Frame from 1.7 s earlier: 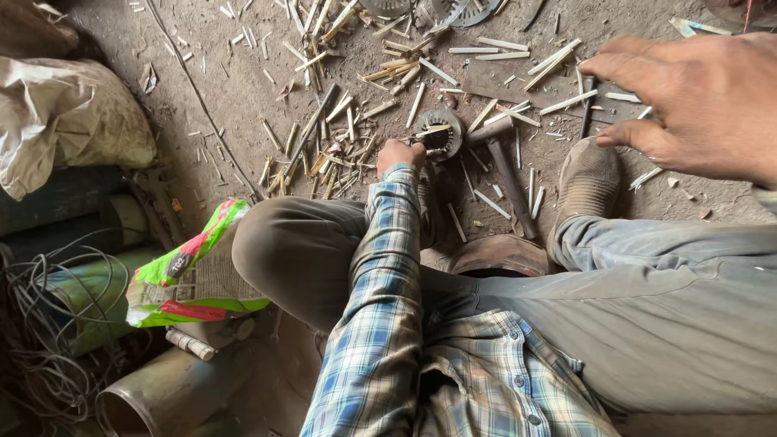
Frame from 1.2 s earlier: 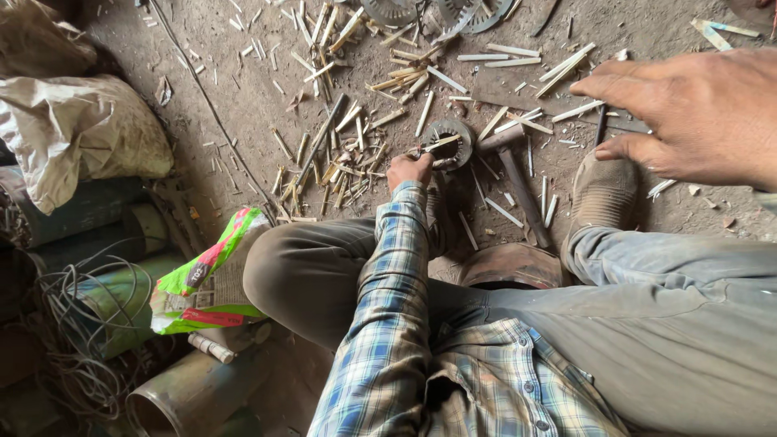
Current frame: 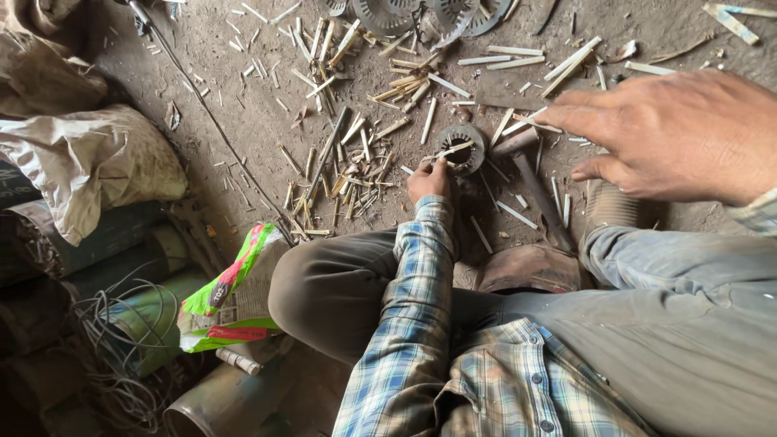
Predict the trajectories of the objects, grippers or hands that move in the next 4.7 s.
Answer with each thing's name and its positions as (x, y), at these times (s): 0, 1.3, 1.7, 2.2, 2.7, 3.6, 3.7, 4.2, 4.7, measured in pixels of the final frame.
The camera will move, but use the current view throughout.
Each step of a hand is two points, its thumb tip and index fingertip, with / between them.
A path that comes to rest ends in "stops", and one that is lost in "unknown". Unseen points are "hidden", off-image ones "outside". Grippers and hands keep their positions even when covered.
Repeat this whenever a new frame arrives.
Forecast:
short-handled metal hammer: (531, 181) (531, 181) (531, 181) (529, 159) (569, 134) (517, 162) (498, 159) (504, 185) (542, 166)
round slotted motor stator core: (460, 148) (467, 140) (427, 135) (423, 151) (429, 131) (454, 140) (457, 138) (457, 159) (412, 182)
bent copper wire bundle with white sleeves: (446, 155) (454, 144) (415, 145) (410, 162) (418, 145) (442, 155) (447, 152) (429, 115) (360, 150)
left hand: (443, 150)/(437, 156) (440, 124)/(448, 133) (392, 141)/(403, 139) (388, 159)/(399, 156) (383, 144)/(407, 137) (421, 136)/(435, 142) (424, 134)/(438, 139) (417, 113)/(435, 119) (355, 180)/(374, 167)
right hand: (576, 182)/(543, 113) (608, 184)/(595, 104) (535, 152)/(546, 140) (522, 179)/(537, 156) (521, 166)/(547, 146) (495, 172)/(509, 166) (485, 174)/(501, 168) (494, 186)/(511, 182) (523, 182)/(546, 150)

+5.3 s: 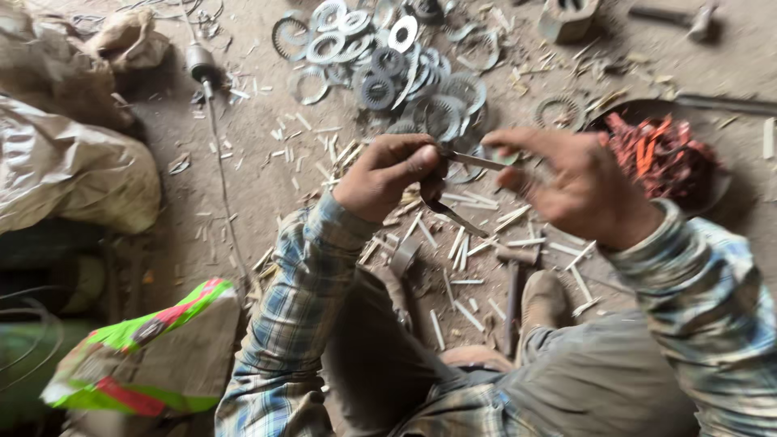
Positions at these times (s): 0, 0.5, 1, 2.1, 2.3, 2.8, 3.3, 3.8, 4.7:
bent copper wire bundle with white sleeves: (447, 164) (478, 165) (475, 152) (491, 230) (499, 230) (482, 159) (487, 194) (499, 178) (490, 155)
left hand: (430, 153)/(439, 172) (469, 136)/(488, 137) (475, 147)/(481, 163) (497, 218)/(481, 223) (491, 207)/(481, 214) (482, 147)/(490, 167) (474, 186)/(461, 193) (494, 172)/(491, 175) (461, 162)/(448, 131)
right hand: (496, 172)/(487, 144) (522, 180)/(512, 185) (502, 162)/(500, 173) (513, 253)/(514, 263) (523, 244)/(504, 245) (515, 156)/(518, 148) (518, 205)/(510, 230) (511, 180)/(508, 171) (519, 183)/(517, 186)

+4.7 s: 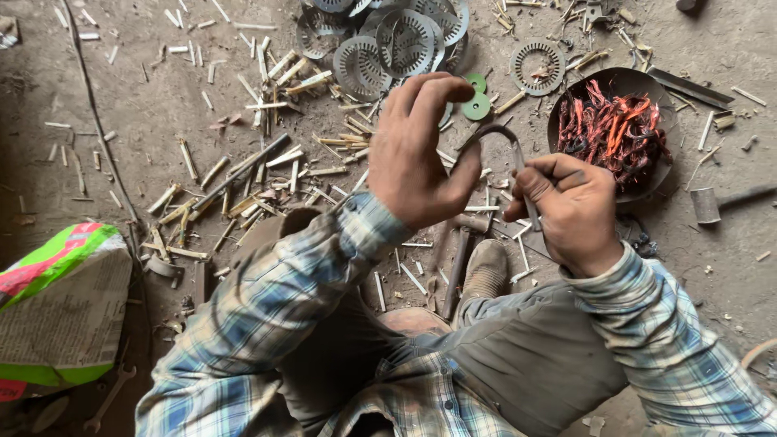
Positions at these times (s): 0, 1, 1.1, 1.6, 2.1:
left hand: (471, 145)/(465, 99) (487, 145)/(495, 139) (488, 146)/(496, 139) (489, 136)/(481, 99) (521, 196)/(528, 176)
right hand: (522, 174)/(515, 174) (536, 215)/(515, 197) (536, 216)/(514, 197) (524, 218)/(509, 204) (524, 195)/(524, 175)

